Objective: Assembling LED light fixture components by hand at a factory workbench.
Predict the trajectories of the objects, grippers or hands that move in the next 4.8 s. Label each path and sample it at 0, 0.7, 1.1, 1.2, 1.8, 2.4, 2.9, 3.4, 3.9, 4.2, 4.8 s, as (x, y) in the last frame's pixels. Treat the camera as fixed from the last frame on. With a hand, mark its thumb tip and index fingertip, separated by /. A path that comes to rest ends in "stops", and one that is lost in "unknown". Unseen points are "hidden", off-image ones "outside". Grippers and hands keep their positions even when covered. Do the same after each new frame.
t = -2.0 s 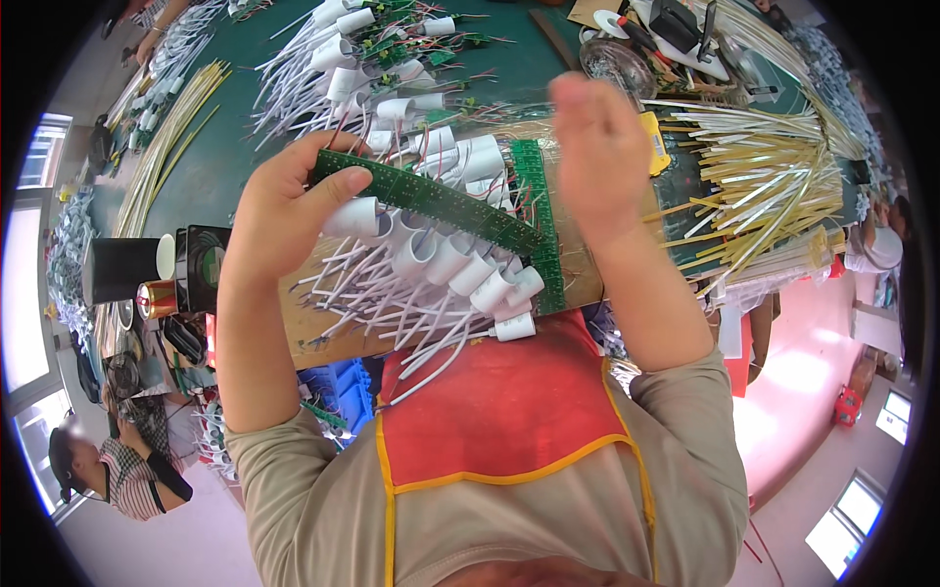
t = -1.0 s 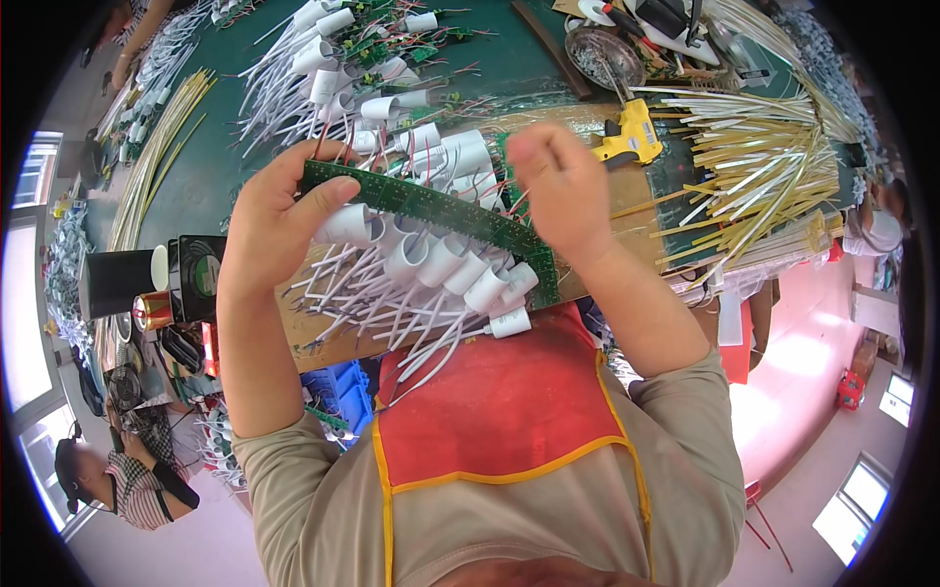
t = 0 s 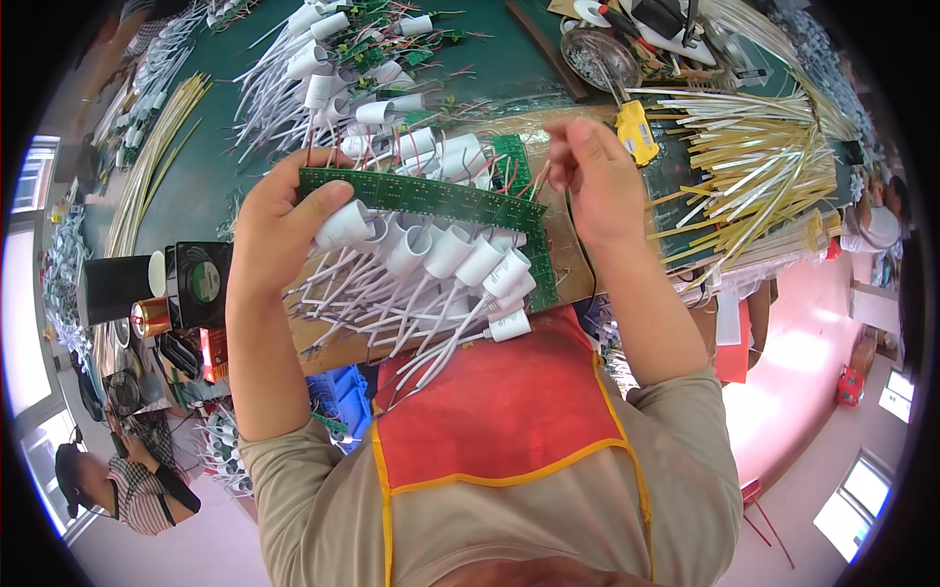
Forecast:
green circuit board strip with white sockets: (426, 198) (422, 201) (404, 181) (395, 160) (420, 165) (436, 164) (434, 179) (435, 201) (428, 155) stops
small green circuit board piece with sockets: hidden hidden hidden hidden hidden hidden hidden hidden (341, 207) (326, 220) (322, 196)
left hand: (342, 188)/(341, 163) (352, 198)/(349, 169) (322, 182)/(325, 161) (302, 170)/(307, 150) (318, 205)/(308, 198) (352, 217)/(356, 199) (372, 224)/(350, 206) (341, 273)/(342, 244) (382, 208)/(370, 200) (381, 232)/(368, 224) (361, 173)/(355, 174)
right hand: (551, 141)/(535, 129) (423, 162)/(437, 154) (571, 107)/(541, 84) (537, 152)/(505, 121) (524, 140)/(499, 127) (512, 141)/(492, 134) (518, 148)/(503, 137) (501, 154)/(481, 151) (469, 186)/(487, 133) (388, 213)/(397, 190) (411, 195)/(385, 151)

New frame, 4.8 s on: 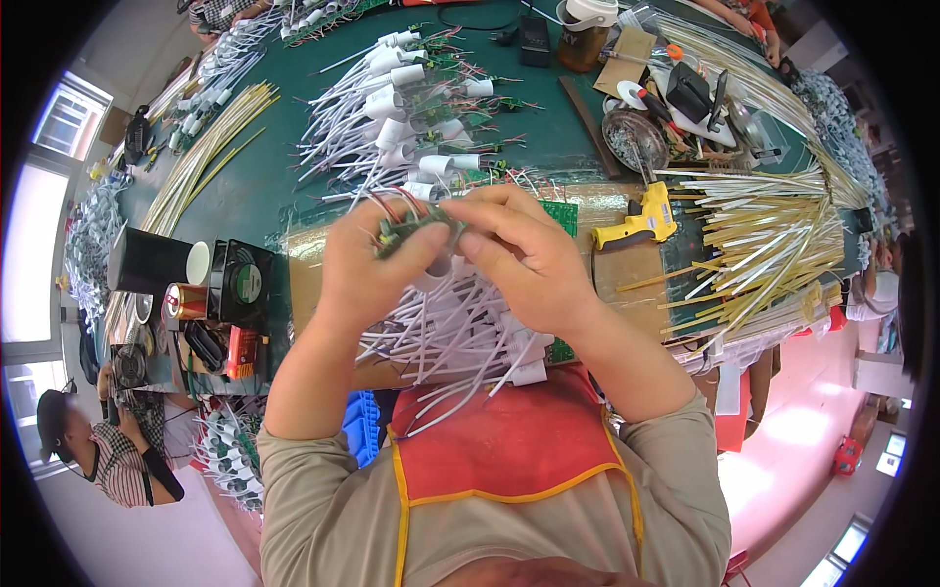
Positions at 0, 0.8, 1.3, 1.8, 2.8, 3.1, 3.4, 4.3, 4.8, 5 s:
green circuit board strip with white sockets: (551, 214) (509, 215) (505, 229) (504, 267) (540, 253) (545, 233) stops
small green circuit board piece with sockets: (419, 232) (425, 55) (431, 69) (431, 69) hidden hidden hidden hidden hidden hidden
small green circuit board piece with sockets: hidden hidden hidden hidden (471, 281) (463, 259) (472, 283) (469, 266) (457, 263) (418, 235)
left hand: (435, 219)/(428, 218) (440, 73)/(407, 47) (454, 239)/(453, 229) (463, 296)/(457, 291) (493, 300)/(481, 297) (486, 266)/(479, 264) (496, 305)/(484, 299) (491, 291)/(469, 280) (483, 279)/(475, 267) (430, 231)/(426, 217)
right hand: (476, 245)/(460, 205) (548, 220)/(552, 213) (560, 223)/(546, 205) (536, 260)/(522, 241) (533, 258)/(516, 239) (543, 252)/(581, 198) (501, 289)/(504, 266) (502, 267)/(496, 268) (494, 264)/(483, 237) (516, 260)/(499, 219)

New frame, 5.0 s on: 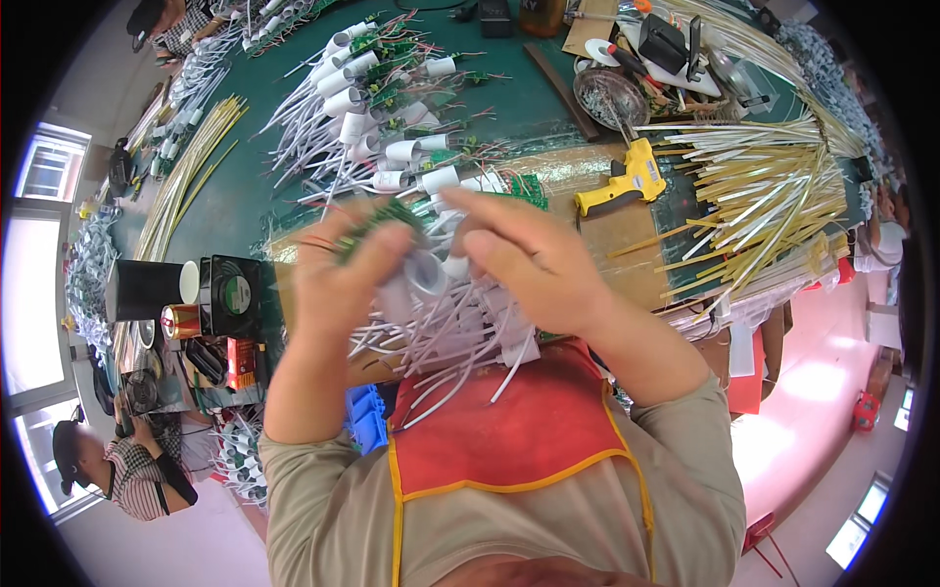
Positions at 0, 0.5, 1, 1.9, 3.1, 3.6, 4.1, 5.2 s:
green circuit board strip with white sockets: (508, 206) (508, 206) (512, 210) (491, 241) (449, 232) (455, 238) (315, 189) hidden
green circuit board strip with white sockets: (546, 302) (546, 302) (546, 302) (546, 302) (546, 302) (546, 302) (546, 302) (531, 250)
small green circuit board piece with sockets: (376, 227) (357, 108) hidden hidden hidden hidden hidden hidden
left hand: (385, 222)/(383, 208) (386, 111)/(361, 91) (432, 131)/(403, 76) (461, 247)/(463, 259) (470, 254)/(460, 243) (466, 260)/(465, 248) (307, 186)/(334, 166) (448, 181)/(428, 127)
right hand: (478, 239)/(457, 198) (558, 202)/(561, 184) (535, 217)/(537, 199) (483, 248)/(481, 229) (480, 229)/(472, 211) (473, 217)/(465, 210) (514, 204)/(503, 165) (534, 239)/(538, 212)

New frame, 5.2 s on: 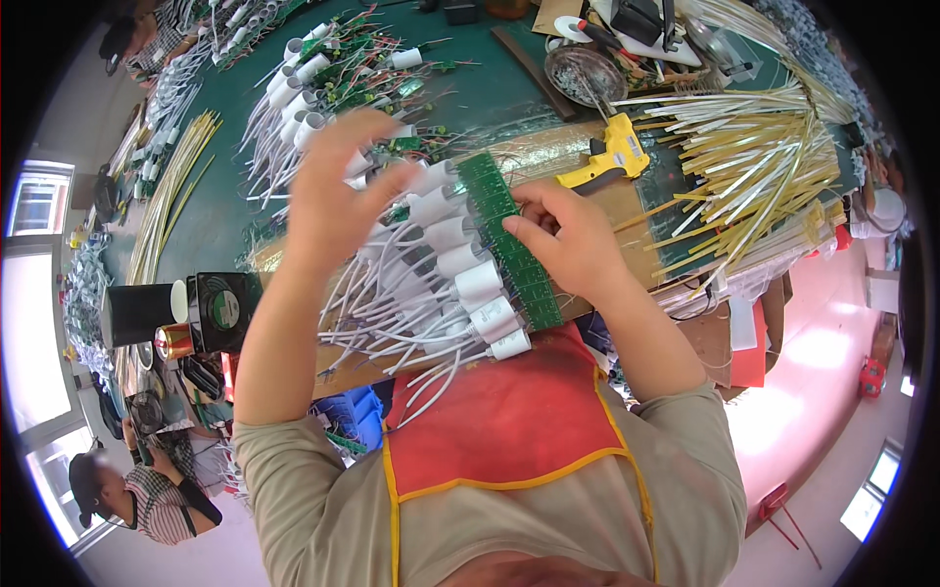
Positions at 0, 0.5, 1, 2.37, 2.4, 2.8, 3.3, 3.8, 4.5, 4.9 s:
green circuit board strip with white sockets: (508, 239) (485, 299) (454, 284) (452, 265) (453, 266) (457, 269) (458, 264) (423, 257) (430, 240) (432, 237)
left hand: (416, 176)/(391, 123) (456, 280)/(441, 252) (429, 265)/(422, 245) (400, 248)/(400, 227) (401, 248)/(400, 228) (402, 251)/(400, 225) (399, 245)/(396, 221) (355, 248)/(343, 221) (358, 230)/(349, 210) (356, 229)/(345, 210)
right hand: (512, 227)/(515, 199) (434, 256)/(441, 200) (414, 226)/(462, 202) (481, 291)/(473, 257) (484, 291)/(479, 259) (490, 269)/(511, 258) (471, 251)/(477, 220) (474, 282)/(477, 236) (536, 144)/(550, 161) (541, 280)/(549, 275)

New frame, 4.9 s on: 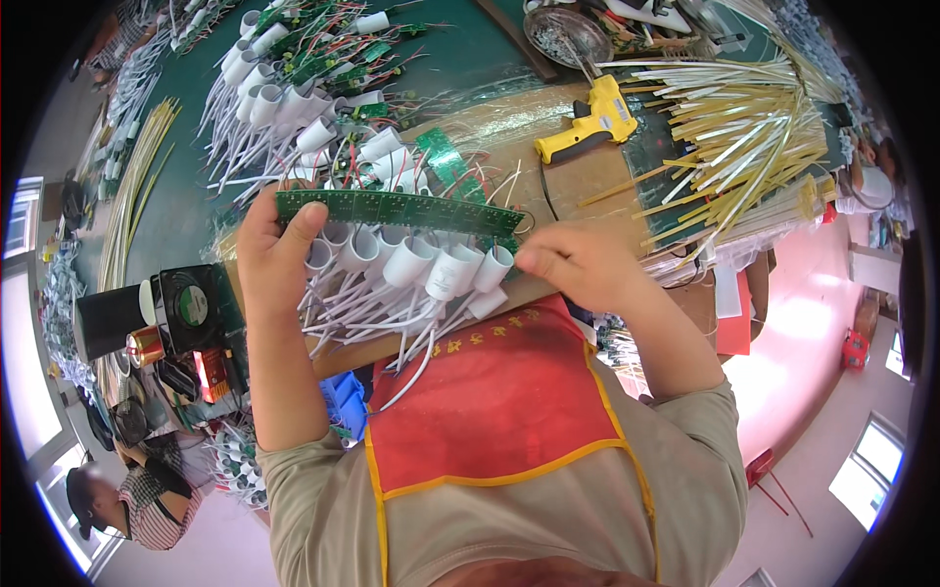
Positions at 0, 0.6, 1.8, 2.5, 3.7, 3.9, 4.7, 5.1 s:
green circuit board strip with white sockets: (402, 210) (404, 210) (406, 213) (405, 214) (412, 222) (416, 224) (388, 180) (409, 191)
left hand: (319, 206)/(307, 187) (323, 205)/(314, 188) (323, 211)/(310, 193) (326, 210)/(313, 192) (346, 222)/(341, 196) (349, 220)/(344, 195) (291, 197)/(302, 187) (308, 208)/(304, 210)
right hand: (525, 252)/(532, 246) (490, 203)/(472, 192) (515, 201)/(515, 198) (514, 210)/(506, 202) (377, 189)/(414, 175) (362, 200)/(408, 172) (477, 152)/(460, 135) (490, 165)/(477, 147)

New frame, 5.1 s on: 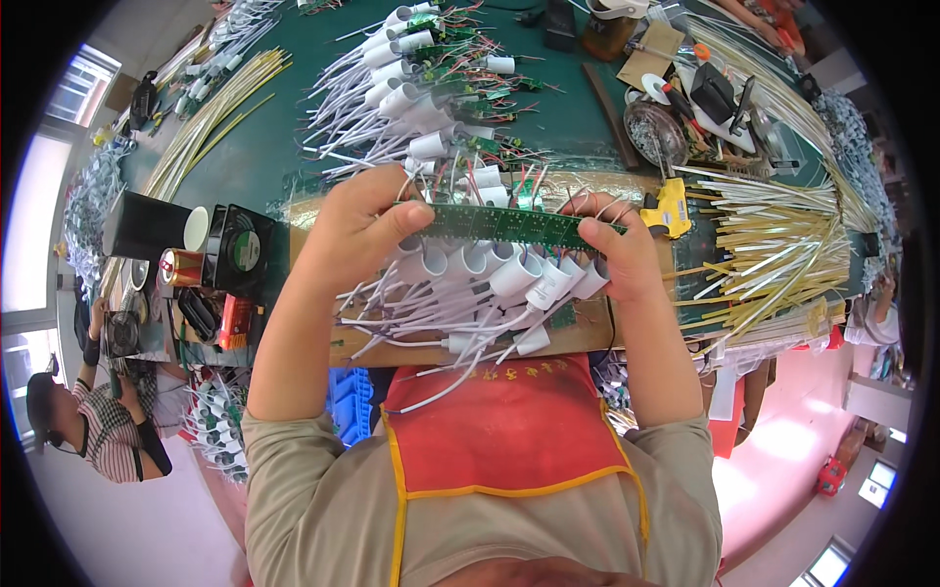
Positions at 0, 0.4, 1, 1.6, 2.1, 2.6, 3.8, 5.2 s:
green circuit board strip with white sockets: (511, 226) (513, 225) (513, 228) (511, 241) (519, 235) (542, 238) (538, 244) (561, 248)
left hand: (432, 206)/(415, 207) (448, 204)/(437, 214) (457, 203)/(437, 198) (447, 250)/(450, 236) (472, 242)/(460, 211) (334, 98)/(326, 92) (487, 239)/(468, 236) (502, 232)/(494, 230)
right hand: (579, 227)/(569, 208) (573, 223)/(568, 212) (570, 247)/(573, 230) (565, 230)/(559, 219) (566, 236)/(564, 224) (570, 234)/(563, 223) (568, 242)/(563, 228) (578, 218)/(612, 188)

